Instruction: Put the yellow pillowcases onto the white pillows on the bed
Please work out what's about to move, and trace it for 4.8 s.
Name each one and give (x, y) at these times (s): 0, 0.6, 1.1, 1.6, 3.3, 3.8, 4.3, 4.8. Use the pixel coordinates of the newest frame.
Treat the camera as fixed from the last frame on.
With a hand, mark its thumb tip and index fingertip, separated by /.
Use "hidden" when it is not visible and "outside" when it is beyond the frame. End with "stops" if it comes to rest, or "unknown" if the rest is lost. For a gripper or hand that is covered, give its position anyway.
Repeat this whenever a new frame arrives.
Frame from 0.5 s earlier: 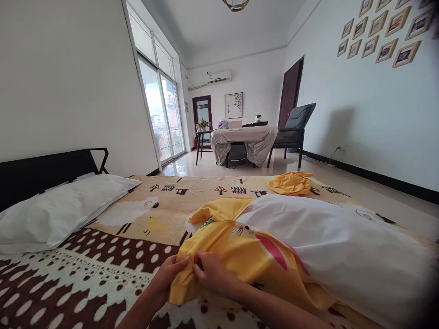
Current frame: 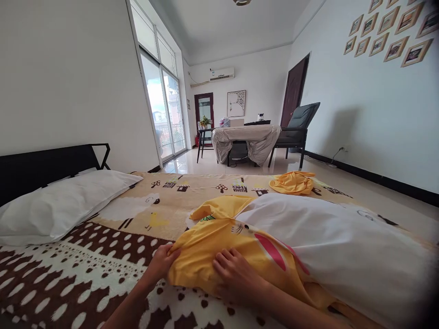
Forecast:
yellow rabbit-print pillowcase: (230, 247) (231, 234) (229, 245) (226, 248) (218, 238) (225, 243) (225, 253) (229, 260)
left hand: (185, 251)/(183, 254) (183, 211)/(184, 216) (184, 230)/(185, 231) (183, 250)/(184, 249) (186, 195)/(182, 196) unknown
right hand: (215, 288)/(216, 269) (237, 261)/(237, 261) (207, 278)/(199, 256) (197, 281)/(197, 283) unknown

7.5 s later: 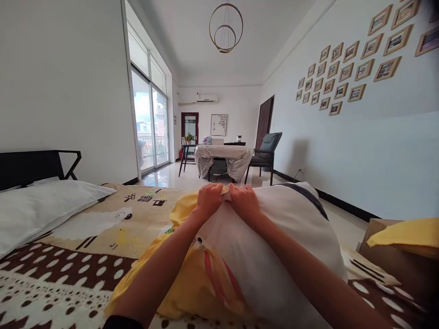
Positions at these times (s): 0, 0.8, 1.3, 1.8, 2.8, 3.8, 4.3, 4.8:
yellow rabbit-print pillowcase: (182, 265) (191, 233) (199, 225) (203, 214) (211, 227) (200, 224) (192, 221) (195, 219)
white pillow with black markings: (274, 251) (272, 232) (239, 220) (230, 215) (239, 213) (272, 234) (197, 198) (195, 201)
left hand: (219, 193)/(219, 196) (241, 247)/(239, 252) (162, 199)/(162, 199) (172, 206)/(174, 197) (190, 240)/(193, 228) unknown
right hand: (230, 195)/(232, 193) (202, 205)/(200, 194) (205, 196)/(216, 203) (217, 171)/(225, 181) (219, 179)/(229, 188) (234, 178)/(242, 183) (174, 209)/(174, 214) (177, 211)/(182, 209)

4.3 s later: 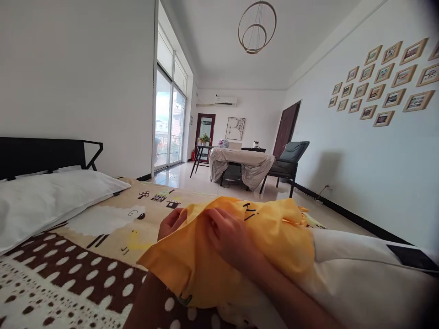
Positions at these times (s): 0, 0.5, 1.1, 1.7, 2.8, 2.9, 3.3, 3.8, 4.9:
yellow rabbit-print pillowcase: (230, 251) (234, 249) (247, 248) (245, 241) (246, 248) (246, 247) (245, 249) (247, 248) (246, 245)
white pillow with black markings: (346, 279) (336, 276) (351, 287) (348, 282) (346, 279) stops
left hand: (191, 214)/(191, 218) (205, 227)/(205, 227) (223, 261)/(219, 273) (228, 250)/(226, 262) (229, 250)/(232, 243) (229, 250)/(229, 247) (227, 252)/(218, 255) (227, 245)/(219, 255) (231, 251)/(234, 261)
right hand: (205, 229)/(205, 235) (209, 233)/(215, 230) (232, 240)/(232, 250) (228, 249)/(226, 256) (234, 244)/(234, 255) (234, 243)/(235, 255) (233, 246)/(233, 257) (237, 244)/(238, 247) (237, 252)/(235, 251)

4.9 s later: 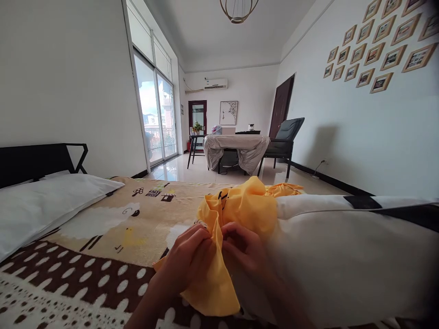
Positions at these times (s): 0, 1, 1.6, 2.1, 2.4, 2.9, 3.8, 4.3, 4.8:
left hand: (211, 241)/(215, 251) (212, 241)/(214, 253) (209, 239)/(213, 245) (201, 228)/(202, 230) (215, 247)/(221, 241) (214, 243)/(217, 243) (213, 238)/(210, 246) (214, 240)/(216, 250) (208, 237)/(211, 237)
right hand: (218, 241)/(218, 240) (217, 243)/(216, 242) (214, 252)/(218, 250) (217, 250)/(223, 251) (224, 241)/(223, 246) (221, 243)/(224, 251) (223, 250)/(226, 255) (223, 248)/(226, 253) (221, 245)/(222, 248)

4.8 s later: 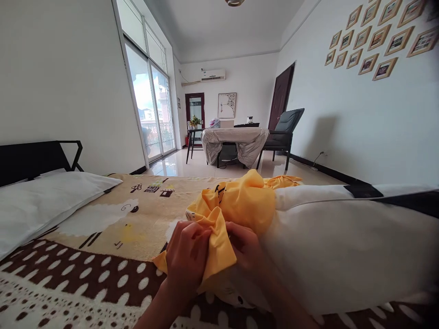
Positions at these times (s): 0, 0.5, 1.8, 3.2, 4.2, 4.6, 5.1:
yellow rabbit-print pillowcase: (226, 224) (226, 224) (184, 237) (175, 243) (185, 250) (187, 235) (190, 228)
white pillow with black markings: (328, 247) (329, 247) (296, 271) (298, 282) (314, 297) (316, 283) (314, 264)
left hand: (204, 232)/(207, 232) (205, 233)/(206, 235) (123, 205)/(131, 205) (99, 213)/(110, 214) (99, 216)/(97, 227) (151, 231)/(146, 210) (154, 208)/(159, 206)
right hand: (217, 239)/(218, 243) (219, 240)/(215, 248) (176, 178)/(185, 187) (173, 203)/(187, 195) (224, 200)/(223, 205) (230, 186)/(226, 191) (223, 179)/(218, 179)

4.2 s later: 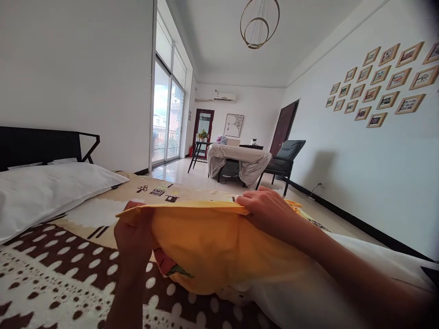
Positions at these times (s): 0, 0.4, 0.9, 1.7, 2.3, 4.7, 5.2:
yellow rabbit-print pillowcase: (219, 245) (216, 234) (214, 230) (215, 238) (214, 234) (216, 241) (222, 249)
white pillow with black markings: (333, 285) (331, 280) (327, 270) (323, 270) (322, 270) (346, 292) (404, 305)
left hand: (155, 204)/(149, 214) (194, 224)/(184, 207) (191, 207)/(188, 206) (174, 210)/(167, 209) (182, 217)/(181, 227) unknown
right hand: (248, 209)/(247, 214) (252, 199)/(248, 203) (244, 192)/(238, 192) (180, 199)/(185, 190) (198, 182)/(199, 191) (282, 253)/(294, 236) (337, 237)/(323, 237)

